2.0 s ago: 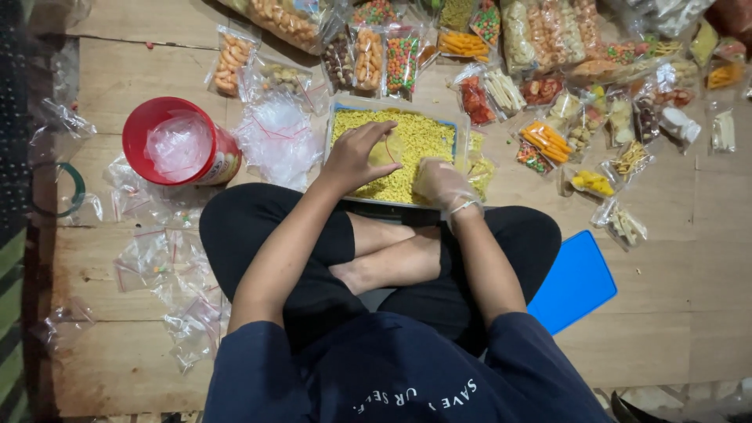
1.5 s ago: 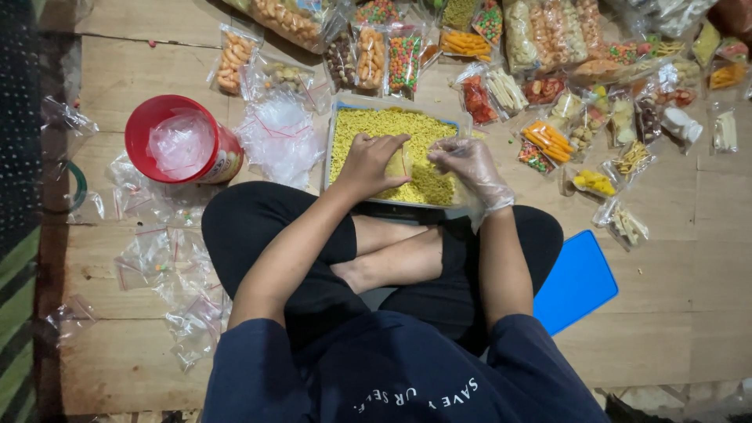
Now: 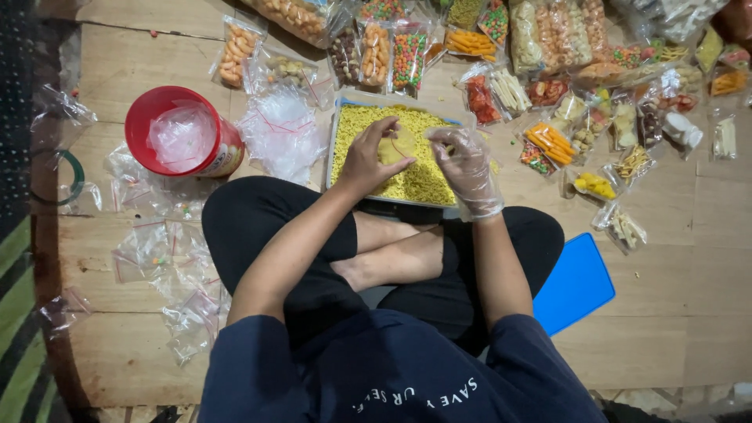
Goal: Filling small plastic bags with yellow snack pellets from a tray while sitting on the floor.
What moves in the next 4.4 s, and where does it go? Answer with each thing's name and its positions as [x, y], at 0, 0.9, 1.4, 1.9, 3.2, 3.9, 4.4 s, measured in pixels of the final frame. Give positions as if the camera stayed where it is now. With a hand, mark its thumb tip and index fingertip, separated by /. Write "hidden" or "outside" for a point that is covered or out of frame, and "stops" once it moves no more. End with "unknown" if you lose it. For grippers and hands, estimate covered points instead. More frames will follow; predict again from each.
small clear zip bag of yellow pellets: [394, 148] [398, 165] [393, 150] [397, 158] [394, 155] [397, 158] [403, 153]
left hand: [414, 164]/[403, 122] [407, 173]/[411, 146] [406, 162]/[402, 135] [407, 172]/[405, 144] [409, 166]/[407, 136] stops
right hand: [432, 144]/[428, 142] [425, 178]/[403, 156] [423, 199]/[436, 196] [432, 158]/[433, 153] [428, 148]/[433, 133] [433, 164]/[433, 162] [427, 151]/[421, 142]

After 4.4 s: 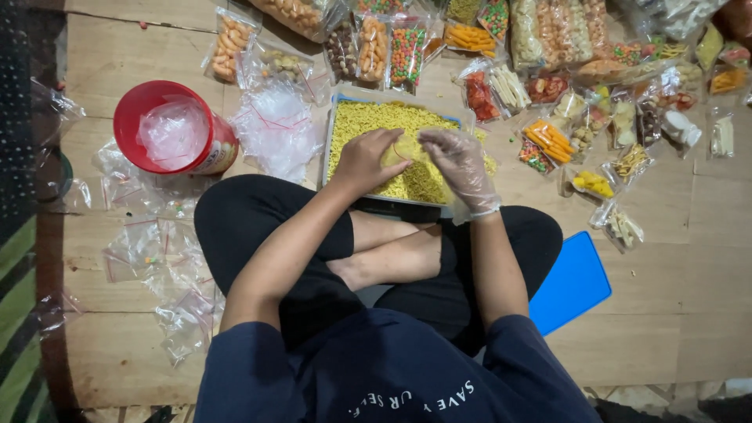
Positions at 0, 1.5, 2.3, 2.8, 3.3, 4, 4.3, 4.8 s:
small clear zip bag of yellow pellets: [401, 149] [396, 154] [400, 159] [400, 155] [401, 156] [378, 132] [385, 142] [398, 155]
left hand: [406, 164]/[402, 132] [405, 167]/[405, 136] [405, 172]/[409, 144] [408, 169]/[410, 137] [406, 169]/[411, 138] [397, 141]/[391, 114] [402, 154]/[400, 125] [406, 167]/[408, 135]
right hand: [426, 148]/[420, 139] [428, 178]/[433, 173] [417, 155]/[420, 151] [427, 145]/[427, 136] [422, 154]/[420, 152] [438, 164]/[447, 144] [434, 183]/[439, 186] [423, 155]/[430, 147]

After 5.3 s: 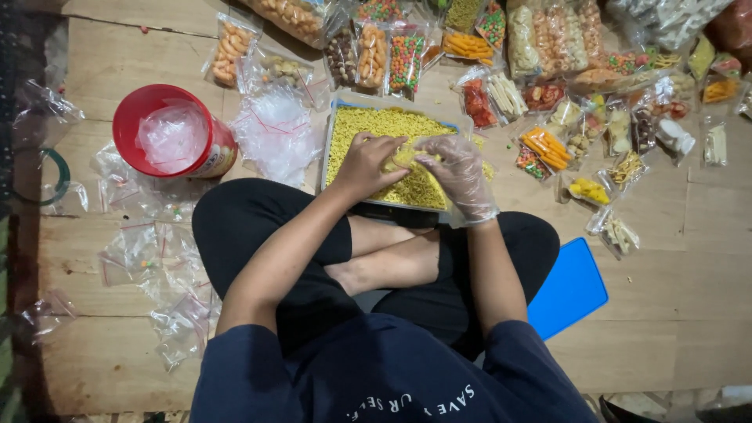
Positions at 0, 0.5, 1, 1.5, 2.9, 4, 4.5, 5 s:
left hand: [405, 172]/[409, 139] [407, 169]/[412, 136] [403, 160]/[398, 118] [407, 176]/[413, 132] [403, 168]/[401, 147] [402, 159]/[403, 130] [408, 180]/[407, 145] [406, 172]/[402, 138]
right hand: [413, 154]/[419, 149] [435, 165]/[440, 153] [423, 196]/[426, 193] [406, 163]/[417, 152] [438, 142]/[438, 146] [429, 159]/[433, 150] [418, 154]/[423, 156] [424, 201]/[433, 188]

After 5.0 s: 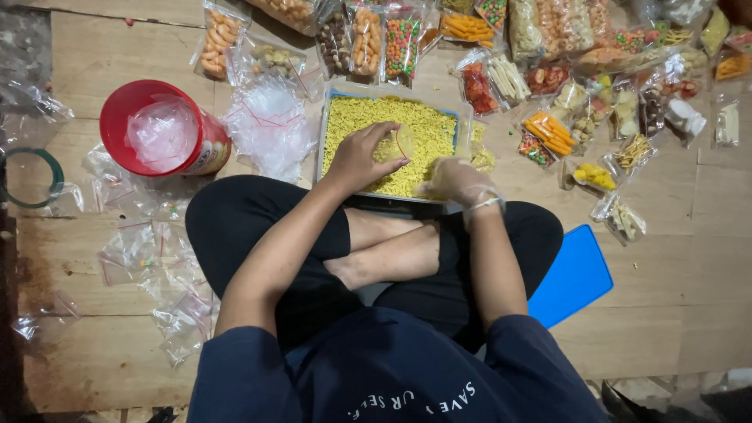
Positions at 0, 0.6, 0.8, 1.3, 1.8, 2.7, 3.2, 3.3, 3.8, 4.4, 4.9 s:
small clear zip bag of yellow pellets: [392, 147] [395, 154] [396, 155] [393, 148] [394, 149] [395, 159] [394, 143] [384, 135] [349, 115] [372, 122] [396, 163]
left hand: [403, 164]/[398, 128] [404, 168]/[398, 134] [403, 172]/[399, 138] [401, 166]/[395, 131] [402, 166]/[395, 132] [403, 175]/[400, 141] [400, 155]/[395, 130] [396, 146]/[388, 122] [359, 107]/[340, 90] [379, 136]/[370, 103] [401, 179]/[396, 154]
right hand: [423, 193]/[432, 178] [428, 164]/[427, 160] [422, 149]/[425, 143] [434, 153]/[441, 148] [415, 188]/[430, 185] [402, 156]/[407, 146] [422, 144]/[426, 142] [426, 147]/[427, 144] [428, 165]/[434, 155] [427, 174]/[435, 184] [417, 152]/[423, 149]

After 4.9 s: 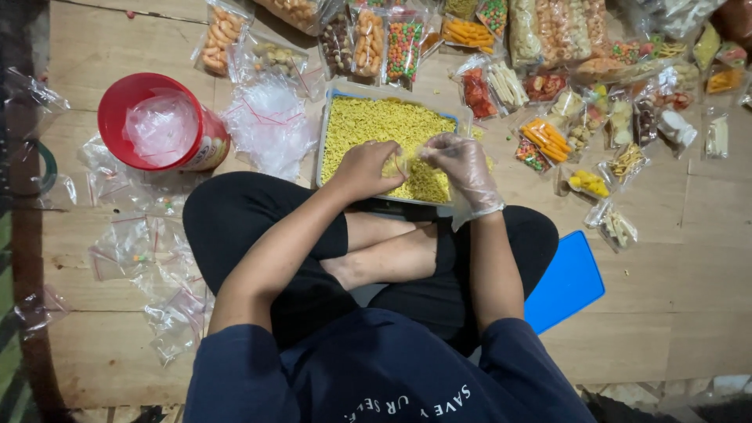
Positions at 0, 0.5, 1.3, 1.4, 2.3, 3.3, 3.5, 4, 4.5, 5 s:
small clear zip bag of yellow pellets: [396, 165] [397, 163] [395, 159] [395, 159] [387, 138] [398, 162] [399, 160] [399, 145] [381, 132] [394, 131]
left hand: [401, 181]/[397, 156] [404, 181]/[396, 153] [401, 176]/[396, 152] [400, 175]/[395, 151] [398, 155]/[389, 123] [403, 178]/[395, 153] [404, 177]/[395, 151] [398, 160]/[396, 125] [398, 146]/[389, 117] [399, 151]/[393, 134]
right hand: [418, 155]/[424, 151] [409, 158]/[408, 155] [415, 155]/[416, 153] [417, 153]/[417, 152] [430, 188]/[436, 189] [409, 164]/[409, 148] [415, 165]/[410, 147] [425, 145]/[426, 138] [437, 140]/[436, 134] [433, 160]/[437, 148]

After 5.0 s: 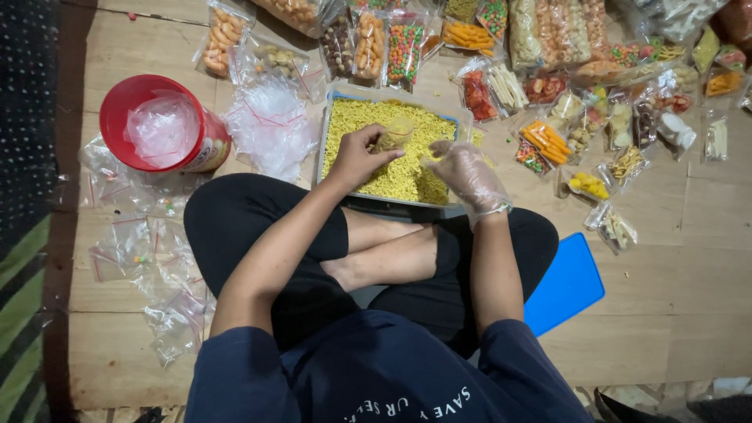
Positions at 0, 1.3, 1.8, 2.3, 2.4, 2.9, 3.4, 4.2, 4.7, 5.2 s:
small clear zip bag of yellow pellets: [394, 133] [394, 158] [397, 166] [397, 164] [399, 161] [393, 132] [396, 132] [392, 127] [388, 125] [397, 133]
left hand: [399, 153]/[393, 136] [401, 171]/[393, 146] [405, 182]/[397, 154] [404, 181]/[397, 153] [403, 180]/[398, 149] [399, 155]/[393, 129] [392, 152]/[396, 129] [396, 151]/[389, 138] [402, 153]/[385, 137] [399, 164]/[395, 140]
right hand: [433, 162]/[437, 150] [428, 159]/[427, 158] [408, 167]/[414, 156] [410, 162]/[407, 154] [412, 157]/[410, 149] [428, 152]/[427, 144] [426, 159]/[430, 148] [425, 163]/[430, 149] [423, 164]/[429, 150] [436, 146]/[430, 133]

